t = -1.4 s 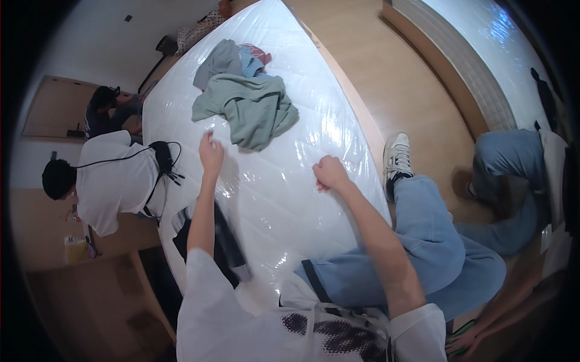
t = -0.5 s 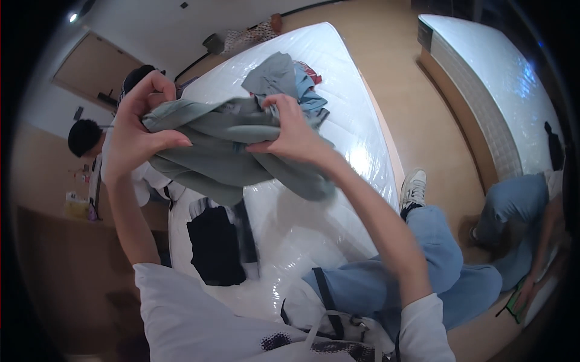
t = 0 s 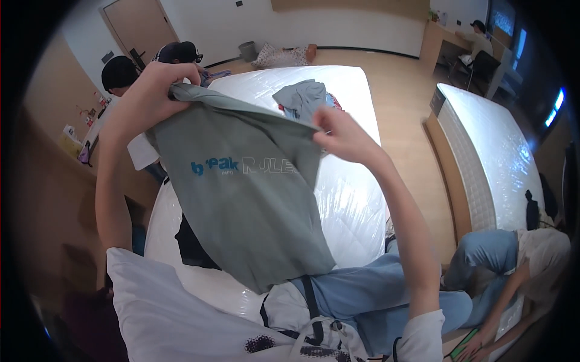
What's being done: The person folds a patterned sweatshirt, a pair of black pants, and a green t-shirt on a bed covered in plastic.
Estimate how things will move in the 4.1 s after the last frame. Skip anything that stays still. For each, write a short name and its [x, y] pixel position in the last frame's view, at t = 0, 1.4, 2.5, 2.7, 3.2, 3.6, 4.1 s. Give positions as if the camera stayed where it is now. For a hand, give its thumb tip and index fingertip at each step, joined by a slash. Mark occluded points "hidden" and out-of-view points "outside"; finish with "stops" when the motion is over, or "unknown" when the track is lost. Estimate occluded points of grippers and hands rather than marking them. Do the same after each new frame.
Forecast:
green t-shirt: [249, 186] [350, 219] [301, 196] [305, 155] [318, 196] [315, 208] [315, 212]
left hand: [196, 98]/[194, 84] [336, 179]/[330, 163] [117, 173]/[120, 155] [106, 93]/[111, 90] [261, 117]/[251, 104] [272, 232]/[268, 215] [262, 268]/[268, 248]
right hand: [316, 130]/[319, 129] [401, 143]/[400, 139] [498, 180]/[495, 177] [520, 153]/[517, 145] [392, 139]/[394, 120] [360, 231]/[361, 212] [368, 270]/[353, 262]

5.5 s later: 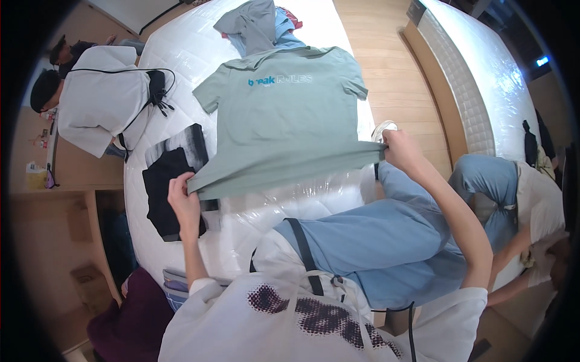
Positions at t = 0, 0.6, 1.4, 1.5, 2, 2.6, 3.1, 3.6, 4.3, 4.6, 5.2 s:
green t-shirt: [285, 122] [290, 138] [287, 143] [287, 143] [290, 142] [292, 142] [291, 130] [280, 140] [303, 126] [307, 122] [294, 129]
left hand: [191, 191]/[192, 176] [233, 218]/[235, 199] [236, 219]/[237, 200] [236, 218]/[236, 200] [229, 224]/[232, 202] [221, 120]/[218, 106] [276, 55]/[267, 45] [260, 41]/[244, 39] [307, 54]/[300, 44] [309, 70]/[306, 54] [329, 226]/[337, 205]
right hand: [390, 151]/[385, 142] [373, 204]/[369, 202] [367, 225]/[366, 220] [360, 225]/[361, 221] [368, 220]/[367, 218] [373, 108]/[374, 118] [358, 90]/[364, 84] [323, 106]/[324, 90] [353, 91]/[367, 90] [358, 83]/[355, 94] [373, 92]/[370, 98]

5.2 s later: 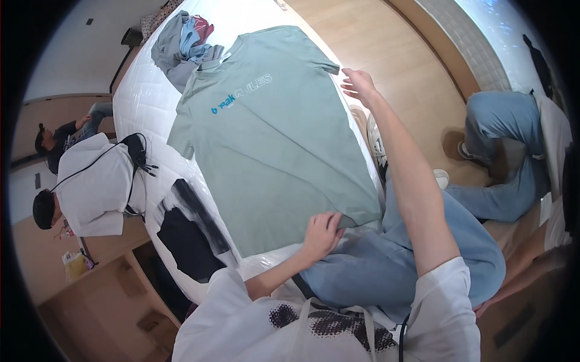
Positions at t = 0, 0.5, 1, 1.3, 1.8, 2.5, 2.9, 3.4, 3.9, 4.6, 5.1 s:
green t-shirt: [275, 145] [276, 144] [278, 148] [277, 146] [280, 146] [284, 151] [285, 156] [281, 149] [282, 148] [285, 147] [277, 150]
left hand: [341, 235]/[342, 214] [252, 250]/[247, 238] [256, 255]/[250, 248] [252, 251]/[249, 246] [246, 258]/[243, 256] [239, 262]/[236, 262] [253, 263]/[249, 259] [285, 155]/[268, 138] [195, 147]/[182, 157] [191, 130]/[181, 133] [277, 57]/[264, 64]
right hand: [346, 67]/[347, 74] [332, 82]/[340, 86] [367, 222]/[364, 205] [374, 220]/[371, 213] [378, 220]/[381, 218] [382, 221]/[385, 220] [384, 210]/[385, 209] [345, 67]/[346, 84] [353, 61]/[348, 75] [323, 54]/[326, 53] [294, 105]/[291, 85]

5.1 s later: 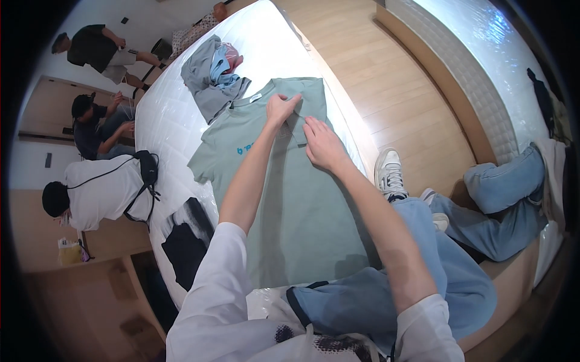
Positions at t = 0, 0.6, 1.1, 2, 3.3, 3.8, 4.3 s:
left hand: [297, 97]/[284, 102] [276, 112]/[269, 112] [301, 86]/[289, 88] [296, 84]/[282, 81] [290, 102]/[285, 99] [319, 107]/[307, 89] [319, 103]/[305, 85]
right hand: [309, 145]/[308, 126] [318, 145]/[318, 125] [320, 145]/[321, 127] [326, 146]/[323, 131] [323, 148]/[319, 140] [316, 160]/[316, 137] [306, 163]/[307, 140]

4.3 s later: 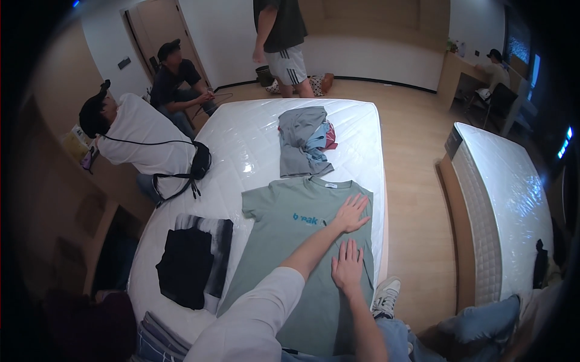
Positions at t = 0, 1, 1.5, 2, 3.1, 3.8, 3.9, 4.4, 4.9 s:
left hand: [369, 218]/[367, 198] [250, 202]/[236, 202] [258, 186]/[252, 182] [279, 226]/[273, 211] [291, 216]/[286, 210] [292, 212]/[289, 198] [289, 210]/[285, 197] [345, 195]/[343, 191] [301, 267]/[300, 248]

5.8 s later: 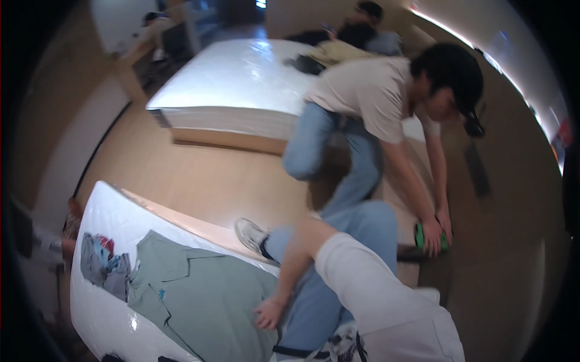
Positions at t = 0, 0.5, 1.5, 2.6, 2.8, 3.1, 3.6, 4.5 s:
green t-shirt: [204, 299] [193, 295] [217, 314] [200, 300] [203, 292] stops
left hand: outside outside outside [153, 343]/[159, 340] [153, 329]/[157, 332] [162, 320]/[152, 321] [166, 306]/[153, 304] [164, 309]/[151, 308]
right hand: [274, 326]/[271, 325] [229, 317]/[229, 315] [262, 258]/[260, 266] [177, 218]/[185, 222] [178, 218]/[183, 217] [179, 245]/[171, 233] [192, 273]/[179, 264] [180, 270]/[171, 252]

